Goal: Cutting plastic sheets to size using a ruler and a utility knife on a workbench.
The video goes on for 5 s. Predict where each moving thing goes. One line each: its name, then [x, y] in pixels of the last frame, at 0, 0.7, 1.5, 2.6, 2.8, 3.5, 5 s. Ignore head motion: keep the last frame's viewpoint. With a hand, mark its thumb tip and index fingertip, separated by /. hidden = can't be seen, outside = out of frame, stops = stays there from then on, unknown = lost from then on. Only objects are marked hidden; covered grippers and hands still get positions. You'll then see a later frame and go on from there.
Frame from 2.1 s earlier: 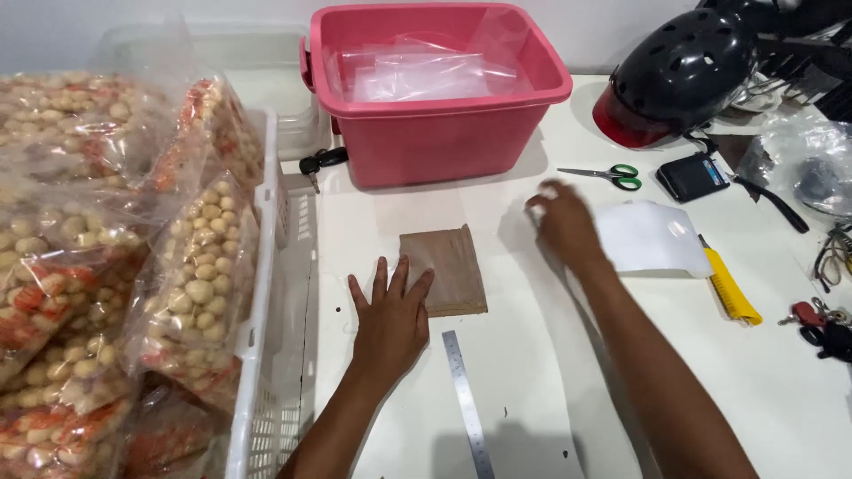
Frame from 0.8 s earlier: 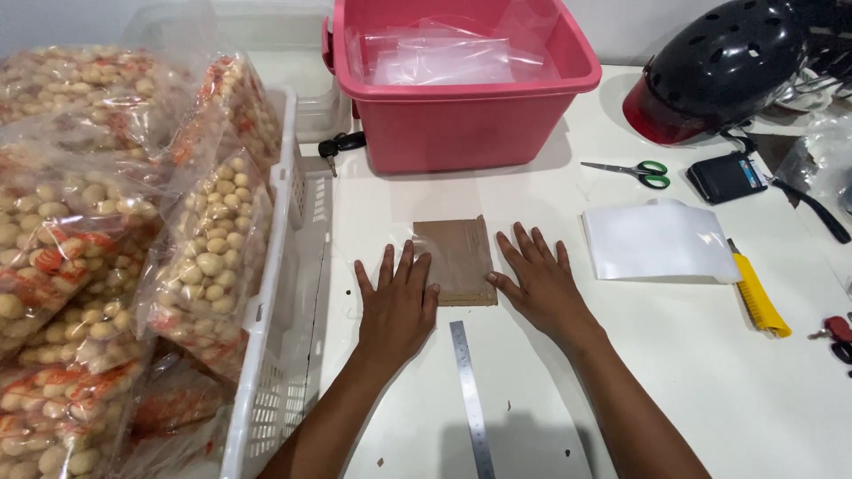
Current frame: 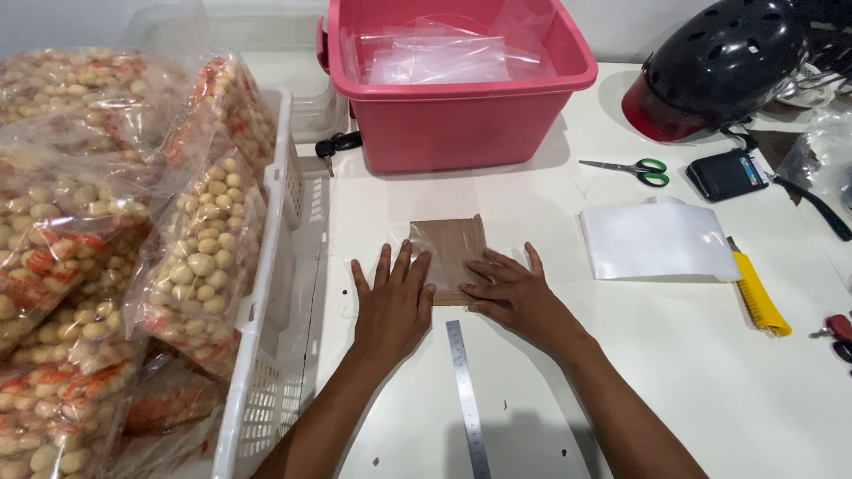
steel ruler: [467, 400] [467, 400] [467, 400] [504, 365] [504, 365] [477, 275] [478, 275]
left hand: [432, 283]/[427, 256] [454, 274]/[463, 256] [443, 275]/[458, 255] [442, 275]/[455, 254] [442, 275]/[455, 255] [450, 272]/[457, 252] [483, 287]/[472, 241]
right hand: [466, 311]/[458, 290] [467, 308]/[459, 285] [741, 273]/[776, 253] [506, 365]/[489, 346] [503, 368]/[490, 354] [467, 256]/[480, 212] [754, 316]/[776, 305]

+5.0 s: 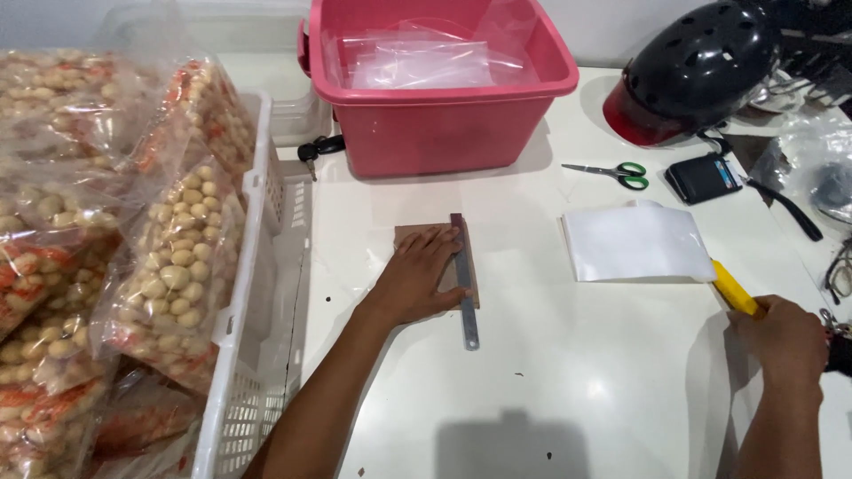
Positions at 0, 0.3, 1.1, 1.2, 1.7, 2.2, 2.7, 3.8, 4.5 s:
yellow utility knife: [735, 290] [808, 267] [492, 227] [487, 228] [471, 240] [466, 242] [523, 238] [477, 255] [469, 256]
clear plastic sheet: [426, 263] [426, 264] [426, 263] [426, 264] [424, 265] [424, 265] [428, 263] [442, 258] [441, 259]
left hand: [470, 292]/[459, 246] [471, 294]/[459, 247] [470, 294]/[459, 243] [472, 294]/[461, 243] [473, 293]/[458, 242] [474, 294]/[461, 237] [472, 296]/[459, 248] [474, 309]/[457, 247] [474, 310]/[458, 246]
right hand: [731, 316]/[752, 305] [786, 298]/[806, 298] [478, 299]/[490, 236] [479, 300]/[487, 239] [474, 316]/[468, 240] [475, 318]/[464, 238] [514, 284]/[530, 231] [485, 264]/[483, 245] [479, 258]/[477, 247]

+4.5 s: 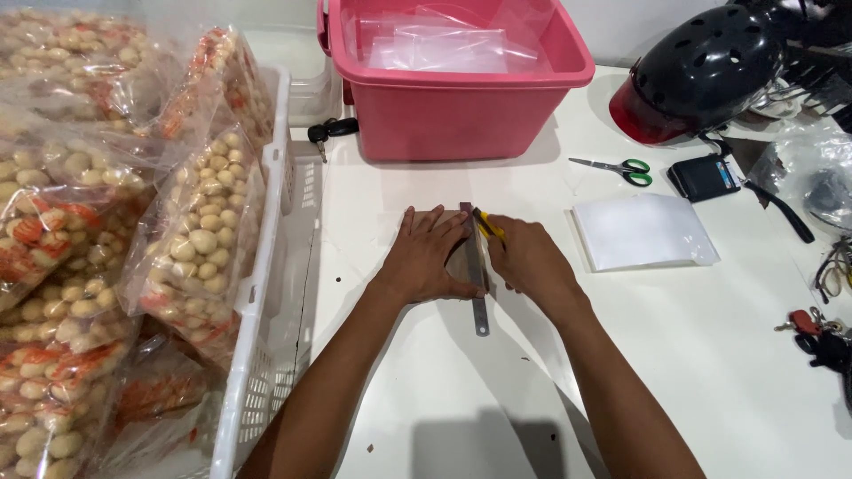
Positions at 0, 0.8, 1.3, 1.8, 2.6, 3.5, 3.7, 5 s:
yellow utility knife: [497, 233] [503, 229] [496, 231] [528, 273] [540, 216] [588, 223] [565, 232] [569, 244]
clear plastic sheet: [453, 243] [452, 242] [452, 244] [453, 243] [456, 243] [455, 237] [451, 230] [461, 219]
left hand: [485, 294]/[469, 231] [486, 295]/[468, 231] [485, 293]/[470, 232] [485, 295]/[468, 229] [485, 297]/[471, 222] [432, 235]/[453, 197] [439, 218]/[446, 185] [424, 203]/[426, 193]
right hand: [493, 242]/[489, 232] [503, 239]/[501, 222] [493, 240]/[487, 228] [541, 297]/[522, 255] [506, 263]/[521, 223] [568, 250]/[571, 224] [557, 259]/[553, 242] [501, 200]/[501, 198]

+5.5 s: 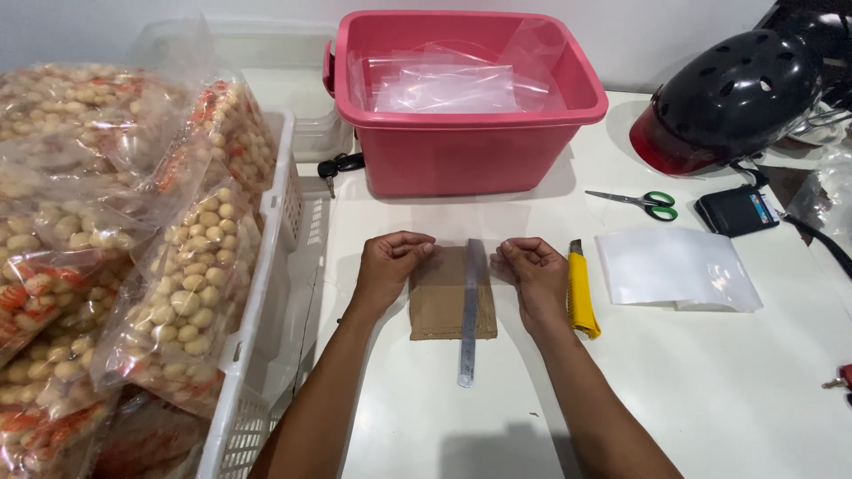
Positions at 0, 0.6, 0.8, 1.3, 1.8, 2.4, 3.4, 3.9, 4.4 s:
clear plastic sheet: [465, 261] [456, 255] [460, 251] [458, 239] [461, 246] [457, 249] [453, 249] [453, 247] [461, 251]
left hand: [432, 247]/[435, 239] [420, 244]/[421, 242] [418, 242]/[420, 242] [402, 232]/[412, 225] [410, 235]/[395, 234] [407, 229]/[420, 229] [414, 235]/[413, 215] [426, 247]/[403, 221] [434, 253]/[423, 218]
right hand: [504, 242]/[507, 242] [501, 245]/[500, 244] [502, 244]/[504, 233] [509, 241]/[502, 248] [516, 240]/[494, 245] [478, 266]/[482, 241] [467, 282]/[493, 222] [488, 255]/[509, 227] [490, 254]/[510, 222]

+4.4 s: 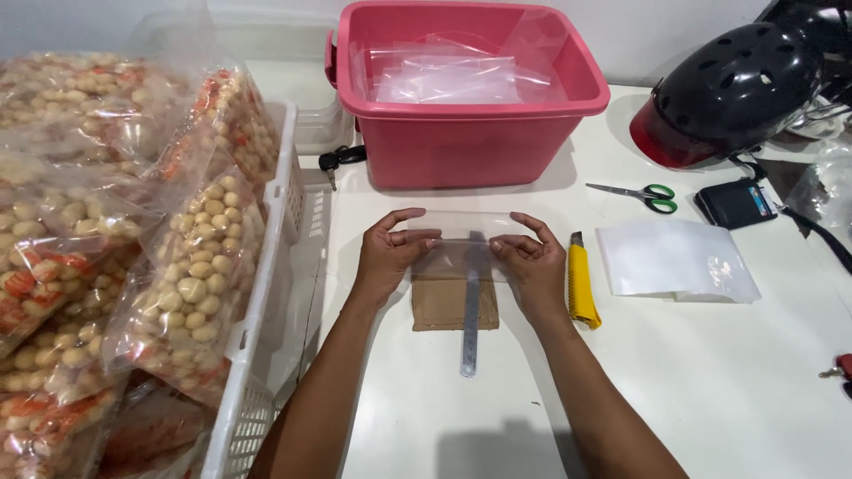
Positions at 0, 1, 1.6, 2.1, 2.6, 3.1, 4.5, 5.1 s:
clear plastic sheet: [462, 242] [454, 201] [474, 212] [469, 209] [484, 237] [481, 244] [465, 236] [458, 13]
left hand: [435, 245]/[425, 209] [419, 219]/[412, 205] [447, 253]/[434, 208] [438, 231]/[429, 208] [442, 231]/[441, 222] [437, 213]/[439, 199] [395, 211]/[411, 206] [430, 234]/[436, 245]
right hand: [491, 245]/[511, 214] [473, 256]/[466, 250] [472, 256]/[469, 229] [524, 231]/[519, 210] [507, 229]/[537, 203] [501, 231]/[513, 221] [523, 217]/[527, 200] outside

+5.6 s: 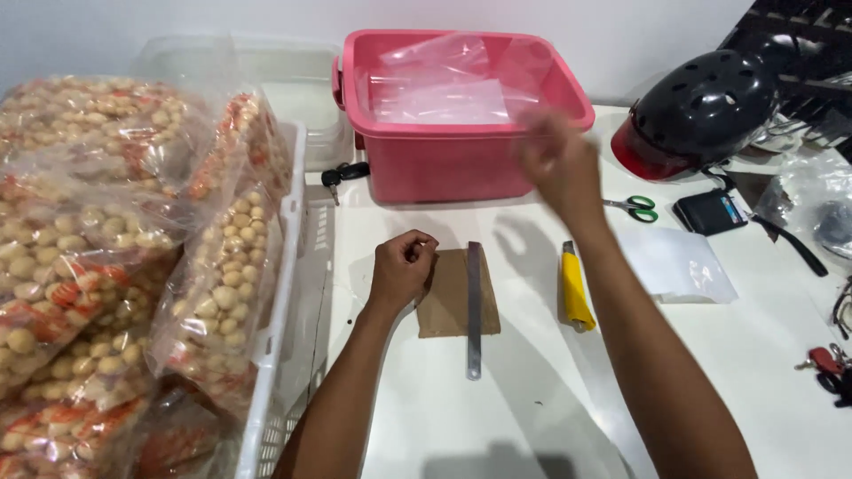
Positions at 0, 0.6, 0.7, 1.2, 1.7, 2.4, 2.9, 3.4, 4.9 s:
steel ruler: [474, 309] [474, 309] [474, 309] [474, 309] [474, 309] [478, 323] [491, 422] stops
yellow utility knife: [574, 286] [574, 286] [574, 286] [575, 286] [685, 334] [709, 390] stops
thin clear plastic strip: hidden [325, 314] [340, 353] [340, 353] [340, 353] [340, 353] [340, 353] hidden hidden
clear plastic sheet: hidden hidden hidden hidden hidden [671, 280] [671, 280] [594, 289] [471, 288]
left hand: [430, 249]/[437, 250] [366, 286]/[373, 276] [372, 279]/[379, 259] [451, 322]/[438, 298] [442, 325]/[437, 300] [441, 323]/[438, 294] [436, 319]/[438, 293] [474, 360]/[441, 294] [437, 325]/[416, 267]
right hand: [523, 143]/[522, 127] [479, 325]/[473, 293] [477, 325]/[472, 294] [556, 300]/[569, 273] [694, 368]/[683, 326] [494, 403]/[477, 362] [521, 413]/[507, 384] [543, 297]/[550, 284] [500, 294]/[488, 285]

